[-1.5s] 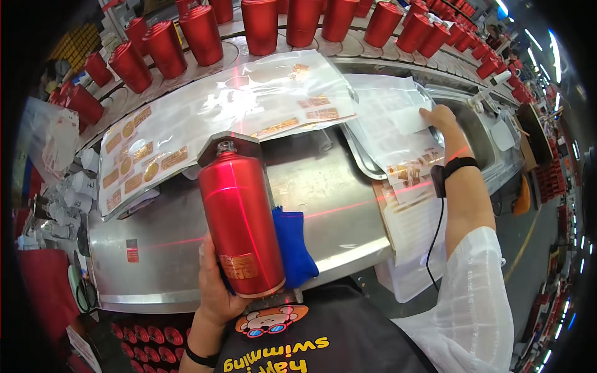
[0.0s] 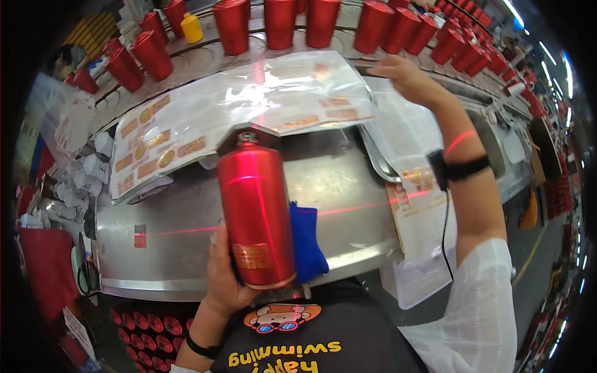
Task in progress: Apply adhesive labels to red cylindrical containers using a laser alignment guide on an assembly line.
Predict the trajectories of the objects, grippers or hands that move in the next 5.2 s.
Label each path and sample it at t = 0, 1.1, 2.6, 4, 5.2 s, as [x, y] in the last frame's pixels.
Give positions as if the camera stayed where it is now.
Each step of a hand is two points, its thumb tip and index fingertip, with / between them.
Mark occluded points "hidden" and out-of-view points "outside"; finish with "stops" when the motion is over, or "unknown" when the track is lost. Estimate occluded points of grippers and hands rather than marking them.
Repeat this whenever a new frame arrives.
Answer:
small gold character label: [321, 71] [335, 69] [245, 70] [213, 139] [237, 205]
left hand: [269, 274]/[216, 222] [278, 283]/[231, 226] [193, 188]/[181, 153] [236, 202]/[246, 172] [258, 188]/[229, 147]
right hand: [393, 77]/[368, 70] [337, 70]/[357, 63] [295, 61]/[304, 58] [286, 94]/[292, 82] [267, 178]/[271, 167]

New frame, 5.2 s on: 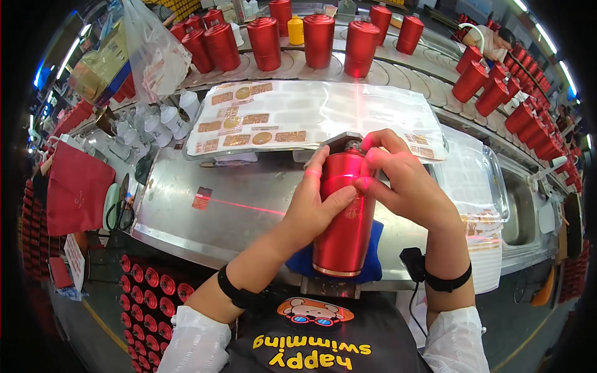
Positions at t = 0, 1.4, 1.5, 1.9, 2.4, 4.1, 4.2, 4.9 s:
left hand: [351, 191]/[327, 149] [351, 181]/[325, 150] [350, 185]/[325, 150] [350, 193]/[320, 153] [352, 198]/[319, 152] [346, 194]/[318, 156] [344, 195]/[317, 157] [346, 183]/[323, 155]
right hand: [363, 184]/[369, 176] [361, 191]/[374, 183] [365, 189]/[375, 184] [362, 198]/[373, 186] [358, 202]/[377, 182] [356, 197]/[373, 179] [357, 198]/[374, 179] [352, 206]/[372, 178]

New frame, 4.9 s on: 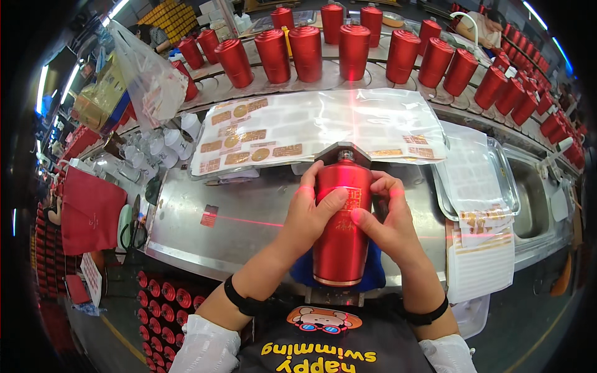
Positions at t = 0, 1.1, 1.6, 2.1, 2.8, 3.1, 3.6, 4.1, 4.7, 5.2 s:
red cylindrical bottle: [342, 222] [343, 220] [343, 221] [345, 220] [345, 217] [345, 218] [340, 218] [347, 215] [339, 247] [196, 293]
small gold character label: [350, 206] [349, 204] [351, 205] [353, 201] [352, 203] [353, 201] [350, 200] [350, 200] [337, 246] [197, 314]
dark green smoothing pad: hidden hidden hidden [350, 158] [379, 177] [355, 233] [365, 211] [382, 171] hidden hidden
left hand: [343, 191]/[322, 164] [333, 179]/[327, 162] [346, 195]/[324, 165] [350, 210]/[317, 168] [347, 289]/[346, 241] [343, 277]/[315, 215] [343, 278]/[313, 214] [342, 277]/[316, 211] [347, 183]/[356, 186] [119, 298]/[137, 280]
right hand: [352, 214]/[371, 184] [354, 210]/[373, 183] [353, 214]/[373, 183] [353, 173]/[351, 156] [375, 176]/[378, 163] [356, 226]/[359, 211] [354, 215]/[358, 202] [371, 185]/[375, 178] [394, 70]/[391, 60] [219, 286]/[210, 261]

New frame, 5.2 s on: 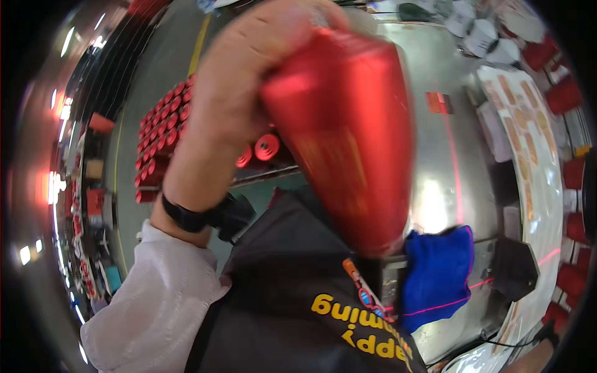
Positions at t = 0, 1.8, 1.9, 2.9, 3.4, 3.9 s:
red cylindrical bottle: [350, 135] [280, 135] [280, 135] hidden hidden hidden
red cylindrical bottle: hidden [476, 346] [473, 333] [464, 287] [466, 289] [469, 292]
left hand: [275, 18]/[325, 36] [380, 334]/[443, 351] [377, 329]/[445, 341] [394, 290]/[471, 257] unknown
right hand: [354, 144]/[377, 117] [509, 360]/[526, 336] [515, 348]/[521, 325] [455, 324]/[473, 307] [440, 351]/[468, 341] [504, 334]/[516, 322]

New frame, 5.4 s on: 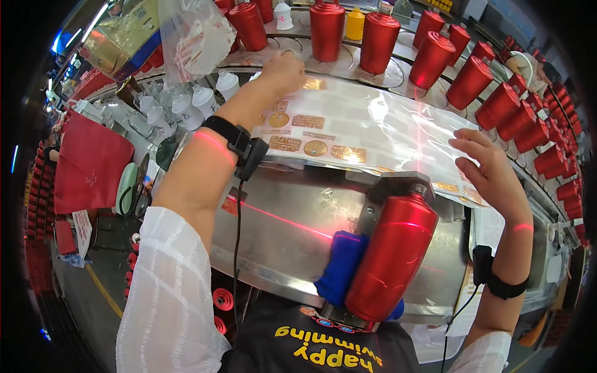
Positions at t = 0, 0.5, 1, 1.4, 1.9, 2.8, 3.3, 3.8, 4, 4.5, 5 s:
long gold label with round medallion: [297, 84] [374, 96] [419, 113] [452, 115] [431, 122] [454, 135] [496, 180] [486, 204] [411, 279] [387, 283] [384, 280]
dark green smoothing pad: hidden [416, 93] hidden hidden hidden hidden hidden [574, 273] [521, 266] [444, 295] [440, 294]
left hand: [299, 77]/[296, 75] [360, 84]/[351, 83] [410, 73]/[421, 81] [450, 54]/[462, 83] [432, 112]/[419, 114] [388, 266]/[401, 213] [370, 305]/[387, 259] [362, 158]/[418, 163] [352, 260]/[361, 256] [351, 265]/[345, 266] [351, 259]/[346, 260]
right hand: [459, 163]/[453, 145] [393, 98]/[392, 80] [446, 88]/[441, 83] [479, 96]/[479, 90] [465, 124]/[464, 125] [485, 132]/[487, 132] [518, 155]/[517, 154] [571, 230]/[561, 208] [498, 282]/[505, 279] [430, 295]/[432, 300] [424, 293]/[426, 294]

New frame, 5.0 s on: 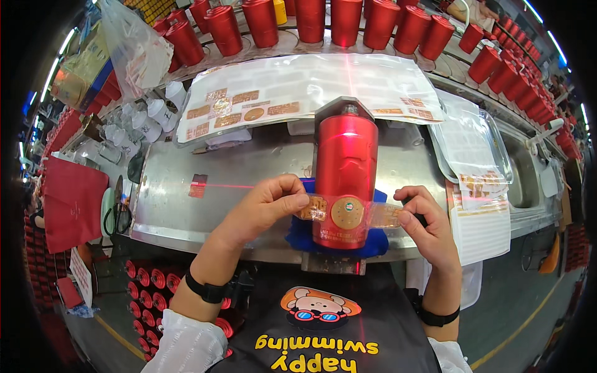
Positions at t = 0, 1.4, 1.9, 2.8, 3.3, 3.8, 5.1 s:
left hand: [305, 198]/[304, 203] [307, 200]/[303, 204] [304, 195]/[300, 174] [330, 213]/[310, 165] [329, 219]/[311, 167] [333, 244]/[311, 168] [339, 227]/[316, 162]
right hand: [399, 218]/[403, 220] [393, 216]/[395, 218] [409, 215]/[403, 201] [369, 244]/[360, 230] [368, 251]/[360, 238] [364, 250]/[359, 231] [361, 242]/[356, 225]

